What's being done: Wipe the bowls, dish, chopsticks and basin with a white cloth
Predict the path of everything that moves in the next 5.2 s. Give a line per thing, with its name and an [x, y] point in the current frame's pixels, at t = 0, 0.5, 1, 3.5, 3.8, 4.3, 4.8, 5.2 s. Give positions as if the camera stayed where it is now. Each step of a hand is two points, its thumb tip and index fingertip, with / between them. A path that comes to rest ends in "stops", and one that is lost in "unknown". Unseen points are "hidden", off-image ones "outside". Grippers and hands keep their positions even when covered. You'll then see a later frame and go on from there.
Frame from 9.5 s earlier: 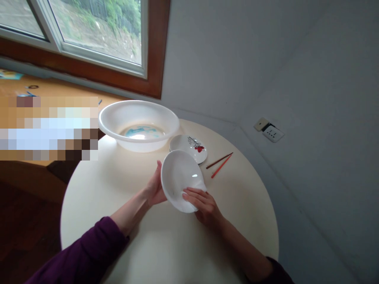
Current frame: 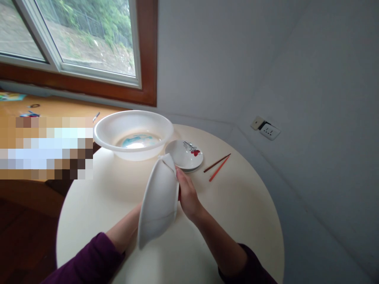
plain white bowl: [159, 200] [162, 200] [167, 195] hidden [137, 180] [139, 179] [166, 183] [171, 181]
white cloth: [169, 163] [170, 166] hidden [164, 178] [158, 193] [178, 208] [177, 224] [172, 218]
right hand: [177, 168]/[167, 163] [172, 172]/[163, 181] [181, 193]/[168, 196] [172, 184]/[161, 173] [169, 195]/[158, 198] [183, 199]/[184, 211] [172, 229]/[175, 223] [177, 209]/[175, 219]

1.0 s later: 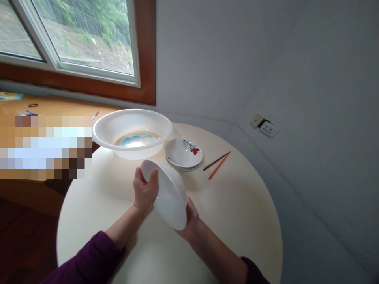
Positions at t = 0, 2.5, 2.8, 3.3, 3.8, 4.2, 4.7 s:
plain white bowl: [166, 193] hidden [136, 178] [138, 177] [165, 182] [170, 179] [175, 175]
white cloth: hidden [163, 176] [157, 191] [177, 205] [177, 221] [171, 216] [180, 209]
right hand: [180, 190]/[167, 194] [171, 182]/[160, 171] [168, 193]/[157, 196] [182, 197]/[183, 208] [171, 226]/[174, 221] [176, 207]/[175, 216] [186, 194]/[185, 210]

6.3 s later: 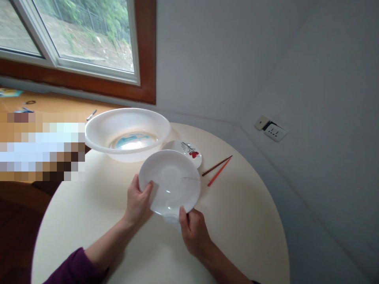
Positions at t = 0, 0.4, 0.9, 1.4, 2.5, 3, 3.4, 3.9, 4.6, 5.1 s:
plain white bowl: [169, 182] [169, 183] [169, 182] [169, 183] [169, 182] [180, 178] [196, 154] [189, 154] [180, 154] [181, 155]
white cloth: [173, 222] [172, 222] [172, 222] [172, 222] [172, 222] [188, 213] [204, 183] [200, 177] [196, 170] [217, 171]
left hand: [153, 179]/[149, 179] [153, 179]/[149, 179] [153, 180]/[149, 180] [153, 179]/[148, 179] [152, 180]/[148, 180] [153, 185]/[156, 181] [155, 181]/[157, 183] [155, 180]/[155, 180] [155, 181]/[152, 185] [155, 180]/[152, 185]

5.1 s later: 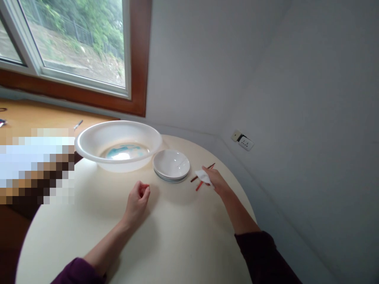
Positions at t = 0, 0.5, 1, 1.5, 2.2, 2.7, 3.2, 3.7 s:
plain white bowl: [172, 163] [172, 163] [172, 163] [172, 163] [176, 159] [183, 152] stops
white cloth: [203, 176] [224, 179] [224, 178] [209, 178] [202, 176] [203, 178] [202, 179] [183, 195]
stacked dishes with red flower pattern: [171, 172] [171, 172] [171, 172] [171, 172] [177, 167] [183, 160] stops
pair of red-brown chopsticks: [203, 176] [203, 176] [203, 176] [203, 176] [203, 176] [207, 175] [205, 178] [194, 187]
left hand: [150, 186]/[147, 192] [153, 190]/[148, 196] [199, 193]/[201, 191] [170, 189]/[169, 182] [172, 176]/[170, 177] [177, 167]/[176, 168] [180, 177]/[180, 174] [179, 191]/[178, 191]
right hand: [200, 167]/[199, 175] [220, 178]/[225, 176] [222, 181]/[222, 177] [211, 182]/[207, 171] [208, 179]/[199, 172] [209, 179]/[200, 172] [204, 181]/[198, 177] [185, 197]/[179, 188]

